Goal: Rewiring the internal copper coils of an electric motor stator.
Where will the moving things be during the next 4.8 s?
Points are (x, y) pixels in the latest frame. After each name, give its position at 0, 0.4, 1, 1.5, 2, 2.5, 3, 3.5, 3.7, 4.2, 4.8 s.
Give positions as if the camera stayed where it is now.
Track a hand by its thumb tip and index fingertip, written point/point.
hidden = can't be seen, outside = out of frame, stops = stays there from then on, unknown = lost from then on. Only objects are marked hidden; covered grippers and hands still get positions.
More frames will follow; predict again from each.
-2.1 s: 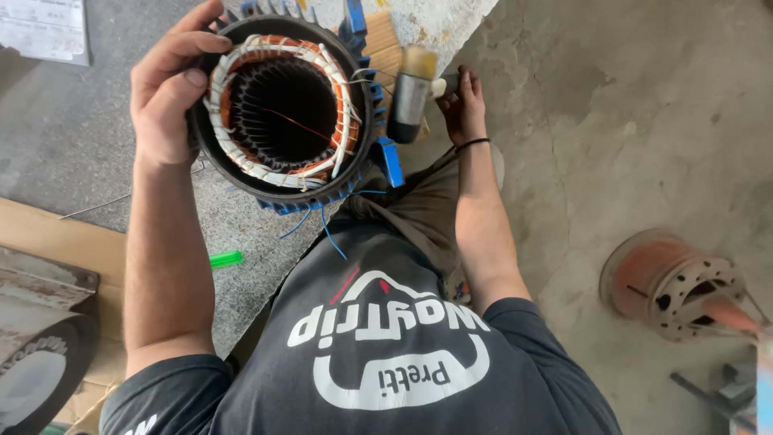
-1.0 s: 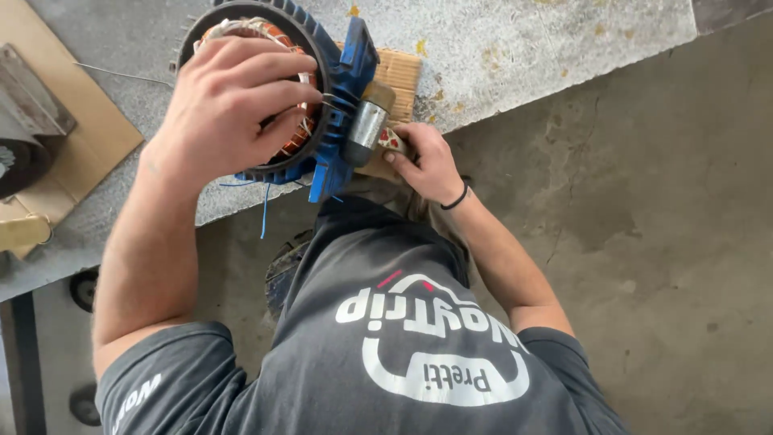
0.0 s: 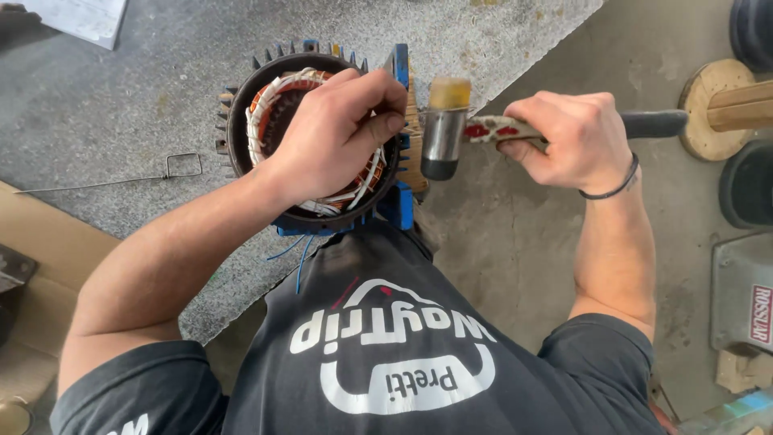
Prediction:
blue motor stator with copper coils: (316, 140) (308, 145) (303, 133) (326, 151) (332, 149) (328, 147) (351, 142) (370, 132) (364, 106) (364, 81) (361, 84)
soft-faced mallet with black grip: (531, 127) (545, 153) (525, 26) stops
thin white lacing string: (405, 124) (421, 118) (448, 140) (422, 139) (399, 118) (399, 105) (407, 68) (424, 101) (426, 92) (404, 117) (418, 146)
small cardboard pad: (413, 151) (413, 151) (413, 151) (413, 151) (413, 151) (413, 151) (413, 151) (413, 151) (413, 151) (401, 190) (411, 192)
left hand: (400, 126)/(399, 109) (395, 125)/(392, 108) (401, 134)/(402, 118) (408, 138)/(410, 129) (392, 107)/(390, 93) (396, 104)/(393, 85) (423, 207)/(400, 140) (435, 171)/(418, 131) (424, 155)/(402, 111) (351, 132)/(346, 117) (353, 141)/(349, 133)
right hand: (499, 139)/(514, 114) (509, 180)/(514, 157) (451, 136)/(445, 75) (493, 135)/(476, 155) (435, 105)/(422, 120) (404, 97)/(419, 127) (453, 26)/(456, 64) (464, 25)/(472, 75) (462, 16)/(478, 73) (451, 103)/(447, 139) (478, 169)/(478, 198)

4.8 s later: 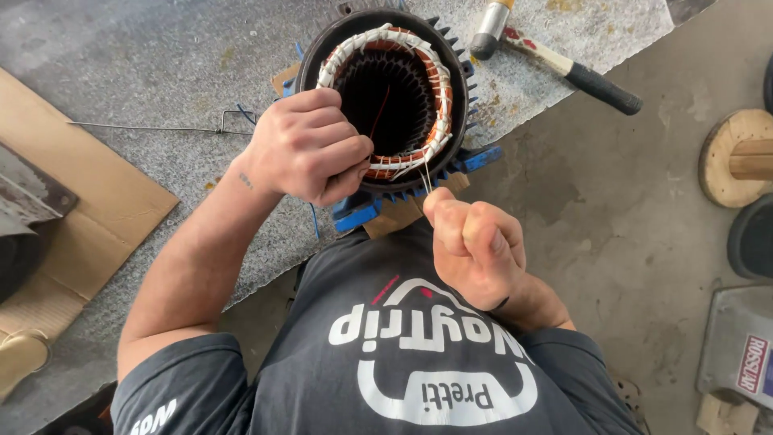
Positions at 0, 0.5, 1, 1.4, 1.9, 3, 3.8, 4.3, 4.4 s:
blue motor stator with copper coils: (383, 103) (382, 99) (380, 103) (385, 108) (397, 107) (402, 104) (417, 102) (421, 105) (422, 107)
thin white lacing string: (426, 179) (433, 170) (428, 178) (470, 209) (431, 155) (425, 164) (424, 178) stops
left hand: (361, 158)/(359, 149) (408, 172)/(414, 144) (398, 177)/(414, 156) (394, 170)/(416, 161) (409, 135)/(436, 154) (397, 126)/(439, 146) (418, 146)/(443, 150) (406, 149)/(444, 153) (407, 150)/(442, 154)
right hand: (488, 233)/(478, 252) (509, 229)/(500, 249) (493, 265)/(479, 265) (573, 274)/(573, 248) (438, 175)/(425, 156) (416, 190)/(462, 161) (446, 190)/(456, 186) (445, 162)/(463, 156) (443, 166)/(462, 158)

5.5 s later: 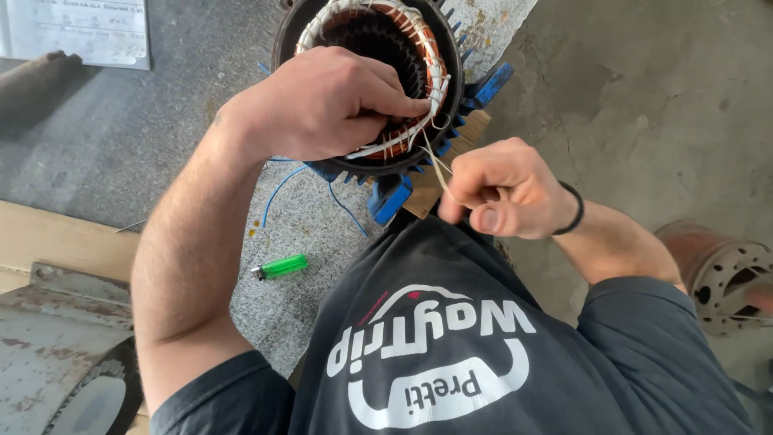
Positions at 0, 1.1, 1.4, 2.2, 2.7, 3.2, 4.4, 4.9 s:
blue motor stator with copper coils: (368, 77) (311, 56) (278, 76) (267, 101) (257, 89) (309, 82) (292, 52) (315, 68)
thin white lacing string: (437, 167) (406, 98) (389, 94) (366, 100) (370, 138) (373, 167) (378, 165) (380, 164)
left hand: (381, 125)/(427, 111) (391, 101)/(379, 103) (373, 83)/(358, 110) (372, 135)/(332, 158) (383, 172)/(335, 176) (385, 249)/(373, 227) (364, 107)/(386, 57) (366, 114)/(413, 58)
right hand: (480, 220)/(461, 215) (459, 91)/(440, 143) (407, 156)/(388, 134) (325, 165)/(322, 129) (334, 178)/(331, 128) (359, 156)/(366, 146) (386, 202)/(395, 188) (387, 204)/(393, 193)

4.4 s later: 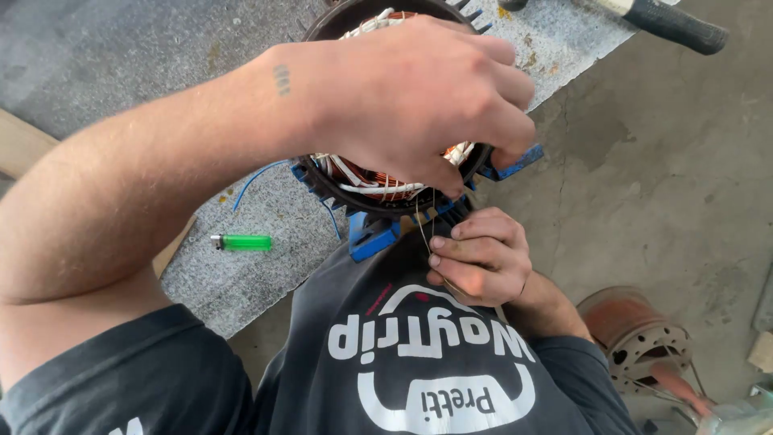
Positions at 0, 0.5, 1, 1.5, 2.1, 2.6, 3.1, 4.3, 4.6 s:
blue motor stator with copper coils: (396, 106) (392, 105) (386, 100) (402, 89) (404, 90) (403, 99) (410, 95) (412, 111) (413, 111)
thin white lacing string: (426, 230) (427, 227) (425, 219) (421, 196) (490, 278) (465, 289) (456, 273) (455, 213) (442, 215)
left hand: (452, 192)/(495, 157) (431, 173)/(498, 138) (425, 164)/(492, 143) (442, 152)/(510, 125) (441, 135)/(507, 117) (446, 154)/(508, 127) (450, 162)/(501, 136) (446, 169)/(514, 144) (446, 169)/(516, 142)
right hand: (423, 268)/(439, 261) (422, 269)/(435, 264) (436, 267)/(433, 259) (431, 196)/(419, 181) (435, 175)/(434, 167) (461, 188)/(465, 174) (466, 183)/(487, 187) (448, 263)/(479, 283) (477, 200)/(528, 222)

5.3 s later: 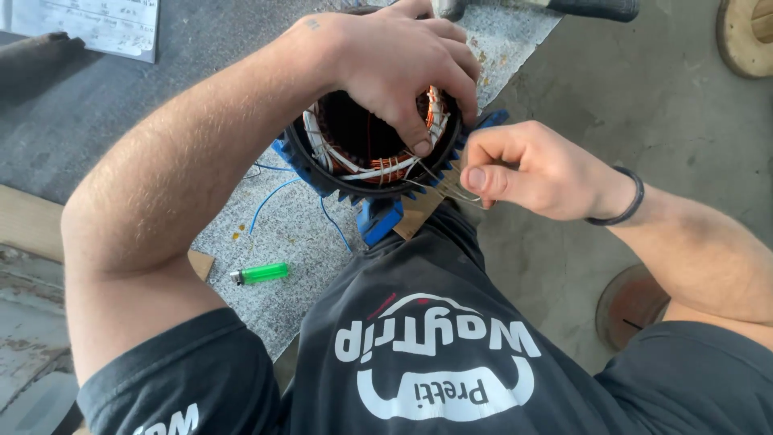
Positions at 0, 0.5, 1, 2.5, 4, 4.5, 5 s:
blue motor stator with copper coils: (374, 109) (378, 103) (380, 100) (329, 145) (321, 166) (342, 129) (342, 129)
thin white lacing string: (441, 186) (437, 191) (422, 169) (390, 226) (395, 284) (350, 161) (350, 167)
left hand: (411, 157)/(463, 123) (418, 154)/(471, 120) (429, 127)/(472, 101) (357, 210)/(344, 213) (402, 272)/(354, 274) (334, 169)/(323, 183) (343, 162)/(314, 188)
right hand: (479, 178)/(495, 193) (462, 255)/(489, 234) (449, 147)/(438, 183) (416, 214)/(388, 180) (376, 212)/(366, 206) unknown

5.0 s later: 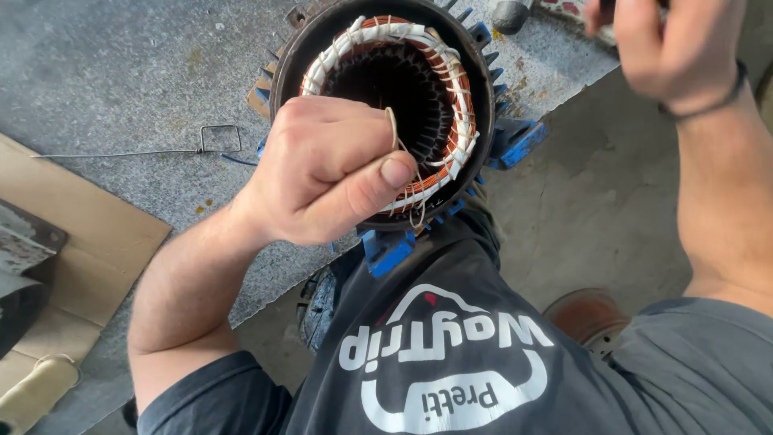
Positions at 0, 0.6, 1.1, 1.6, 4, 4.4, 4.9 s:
thin white lacing string: (408, 169) (403, 174) (407, 171) (408, 174) (512, 210) (487, 171) (483, 210)
red-handled cutting pliers: hidden (448, 193) (434, 209) (424, 207) hidden hidden hidden
left hand: (407, 166)/(354, 180) (400, 158)/(348, 172) (408, 149)/(358, 166) (406, 143)/(359, 162) (505, 242)/(447, 229) (488, 207)/(430, 201) (473, 241)/(424, 229)

